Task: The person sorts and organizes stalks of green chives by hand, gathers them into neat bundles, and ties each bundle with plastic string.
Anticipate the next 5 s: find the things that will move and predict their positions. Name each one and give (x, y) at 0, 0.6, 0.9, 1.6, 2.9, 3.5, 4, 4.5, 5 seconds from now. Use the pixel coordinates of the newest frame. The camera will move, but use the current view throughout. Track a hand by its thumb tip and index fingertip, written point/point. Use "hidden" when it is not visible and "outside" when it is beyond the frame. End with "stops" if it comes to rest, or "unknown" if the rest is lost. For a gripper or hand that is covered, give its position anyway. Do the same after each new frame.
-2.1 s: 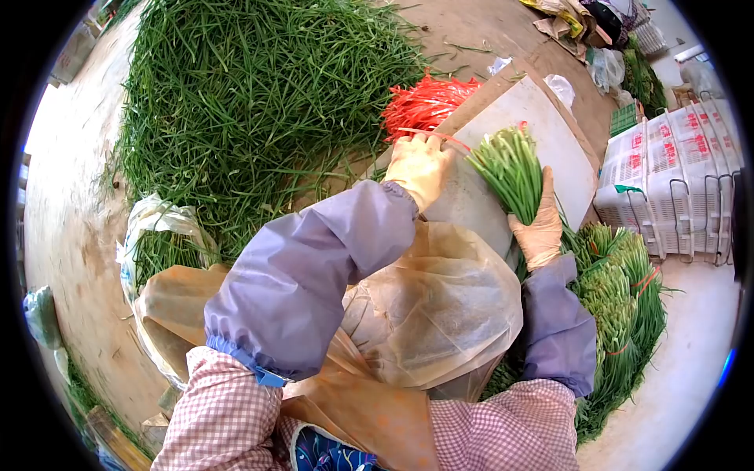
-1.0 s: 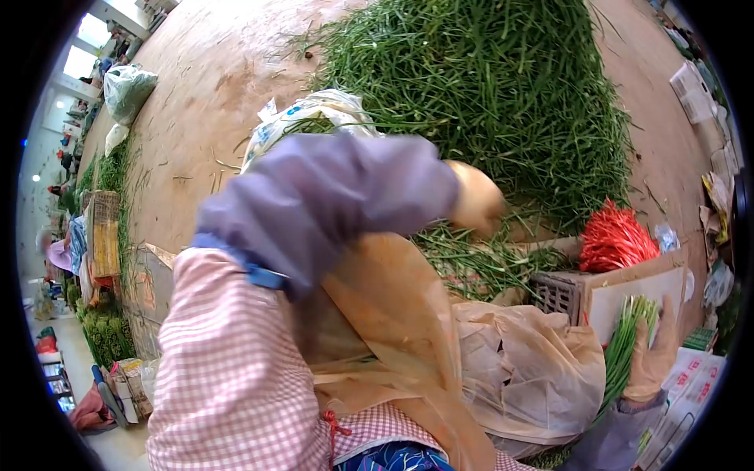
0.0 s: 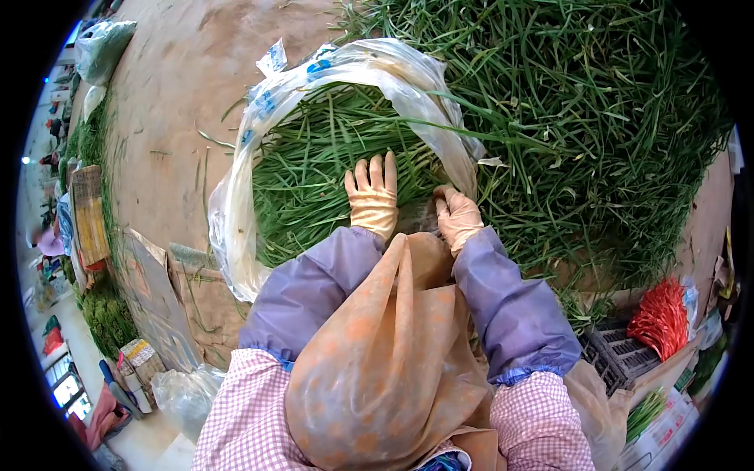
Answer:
loose bunch of green chives: (371, 179) (345, 158) (375, 190) (433, 256) outside (456, 391) (567, 432) outside (425, 468)
left hand: (390, 204)/(385, 153) (351, 188)/(329, 132) (370, 217)/(366, 156) (439, 292)/(428, 218) outside/(515, 460) (519, 376)/(497, 372) outside/(525, 441) outside outside
right hand: (440, 199)/(437, 193) (463, 182)/(457, 177) (381, 214)/(396, 168) (489, 237)/(476, 206) (578, 441)/(543, 431) (505, 330)/(468, 329) (585, 438)/(597, 396) (607, 428)/(624, 410) (633, 435)/(629, 431)

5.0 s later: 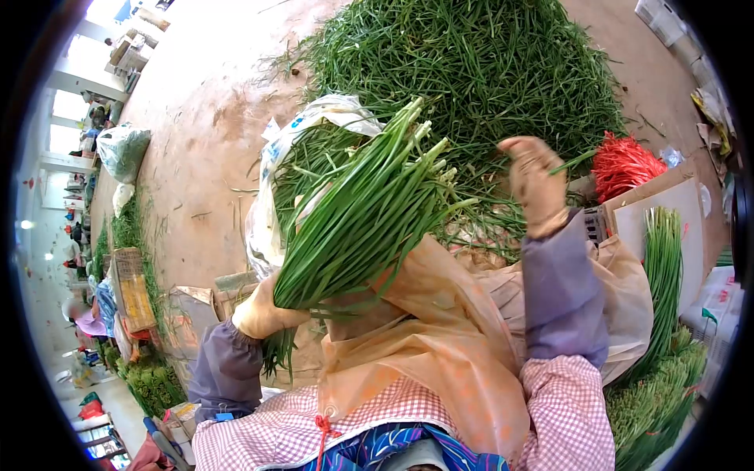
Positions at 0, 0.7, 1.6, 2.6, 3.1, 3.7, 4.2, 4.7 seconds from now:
loose bunch of green chives: (351, 224) (381, 256) (393, 272) (353, 291) (388, 279) (365, 280) (389, 273) (392, 269)
left hand: (311, 313)/(315, 280) (320, 316)/(316, 265) (317, 311)/(325, 264) (321, 323)/(309, 263) (322, 315)/(317, 271) (326, 319)/(310, 272) (327, 312)/(312, 275) (334, 312)/(313, 277)
right hand: (510, 145)/(503, 148) (524, 181)/(540, 130) (504, 162)/(490, 170) (375, 291)/(378, 280) (620, 165)/(608, 155) (386, 298)/(372, 287) (570, 196)/(569, 185) (527, 209)/(527, 207)

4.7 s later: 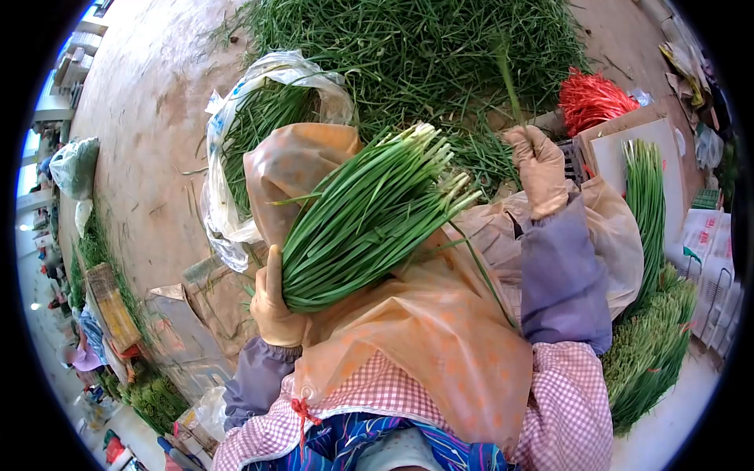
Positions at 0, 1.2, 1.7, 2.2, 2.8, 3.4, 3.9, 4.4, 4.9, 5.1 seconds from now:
loose bunch of green chives: (359, 221) (332, 191) (331, 188) (332, 188) (324, 199) (333, 196) (342, 201) (350, 218) (333, 237) (349, 232)
left hand: (304, 281)/(272, 245) (283, 265)/(249, 238) (288, 264)/(251, 237) (299, 263)/(249, 235) (289, 274)/(247, 240) (293, 270)/(251, 236) (289, 266)/(255, 230) (284, 269)/(275, 232) (277, 273)/(273, 236) (283, 277)/(273, 239)
right hand: (502, 139)/(501, 137) (442, 193)/(432, 169) (490, 139)/(473, 135) (486, 167)/(489, 142) (414, 201)/(414, 207) (431, 228)/(441, 243) (394, 140)/(379, 124) (448, 126)/(440, 122) (340, 168)/(341, 159) (489, 52)/(470, 76)

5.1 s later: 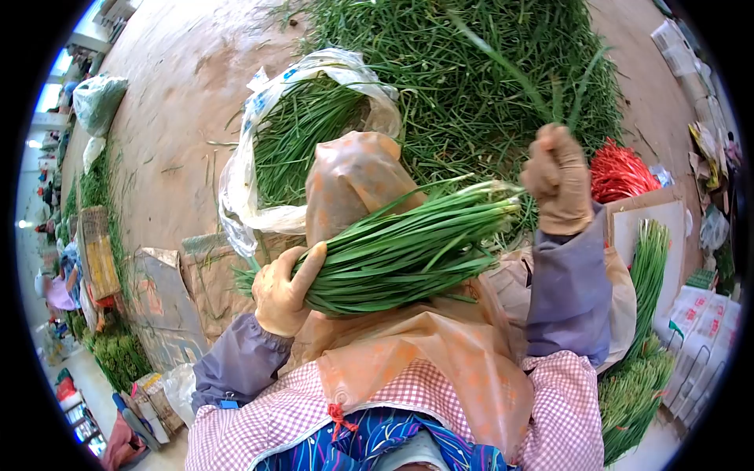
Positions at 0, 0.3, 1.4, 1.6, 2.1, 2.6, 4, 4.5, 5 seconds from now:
loose bunch of green chives: (395, 253) (402, 248) (398, 246) (395, 240) (526, 38) (570, 77) (358, 185) (362, 187) (364, 189)
left hand: (313, 281)/(319, 243) (321, 280)/(324, 243) (306, 271)/(313, 226) (304, 259)/(313, 208) outside (578, 10)/(603, 14) (293, 257)/(278, 210) (305, 261)/(274, 218) (309, 265)/(274, 224)
right hand: (568, 128)/(547, 143) (540, 160)/(547, 147) (490, 176)/(481, 177) (497, 161)/(488, 167) (475, 198)/(473, 191) (474, 192)/(439, 183) (428, 197)/(434, 165) (528, 198)/(547, 171) (463, 219)/(459, 211)

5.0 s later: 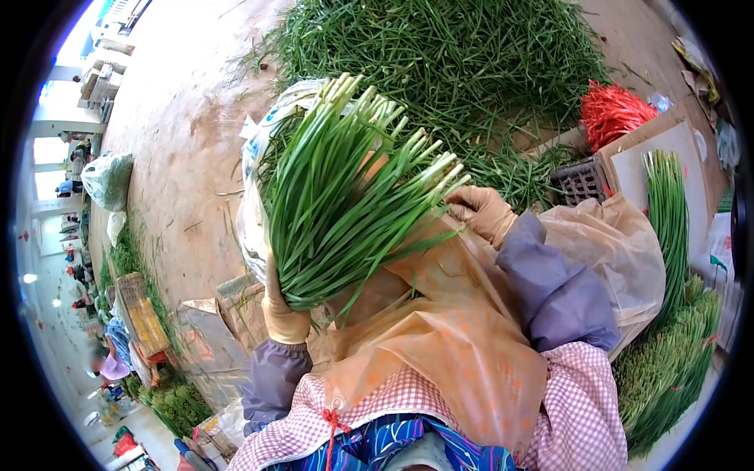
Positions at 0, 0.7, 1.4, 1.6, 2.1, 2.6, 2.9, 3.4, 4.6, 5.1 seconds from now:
loose bunch of green chives: (342, 206) (345, 206) (347, 207) (346, 204) (348, 206) (354, 214) (361, 218) (355, 227) (343, 234) (343, 230)
left hand: (311, 285)/(267, 256) (311, 278)/(270, 246) (309, 273)/(271, 242) (309, 274)/(272, 242) (305, 275)/(271, 242) (298, 282)/(276, 248) (292, 287)/(284, 252) (284, 282)/(284, 248) (279, 273)/(292, 243) (262, 255)/(284, 213)
right hand: (450, 209)/(445, 201) (464, 96)/(459, 102) (500, 86)/(492, 101) (414, 105)/(408, 116) (414, 125)/(411, 120) (513, 169)/(509, 170) (423, 96)/(421, 93) (455, 82)/(452, 89) (378, 172)/(374, 172) (461, 143)/(460, 150)

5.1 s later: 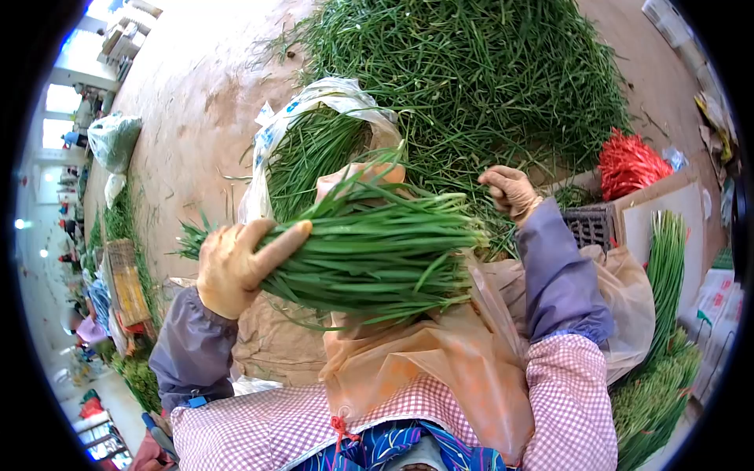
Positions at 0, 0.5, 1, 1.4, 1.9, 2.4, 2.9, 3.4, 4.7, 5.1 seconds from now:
loose bunch of green chives: (365, 250) (520, 74) (418, 281) (408, 288) (463, 294) (459, 298) (450, 304) (451, 299) (463, 292) (505, 300)
left hand: (275, 260)/(308, 223) (469, 4)/outside (335, 346)/(334, 314) (275, 281)/(280, 226) (457, 322)/(458, 217) (458, 298)/(481, 259) (466, 305)/(462, 256) (446, 285)/(466, 250) (467, 307)/(486, 262) (528, 296)/(535, 253)
right hand: (486, 173)/(483, 180) (478, 266)/(445, 269) (468, 206)/(429, 198) (451, 178)/(409, 172) (518, 271)/(477, 276) (519, 223)/(481, 231) (484, 242)/(502, 232) (549, 215)/(540, 206) (489, 227)/(497, 183) (525, 271)/(535, 201)

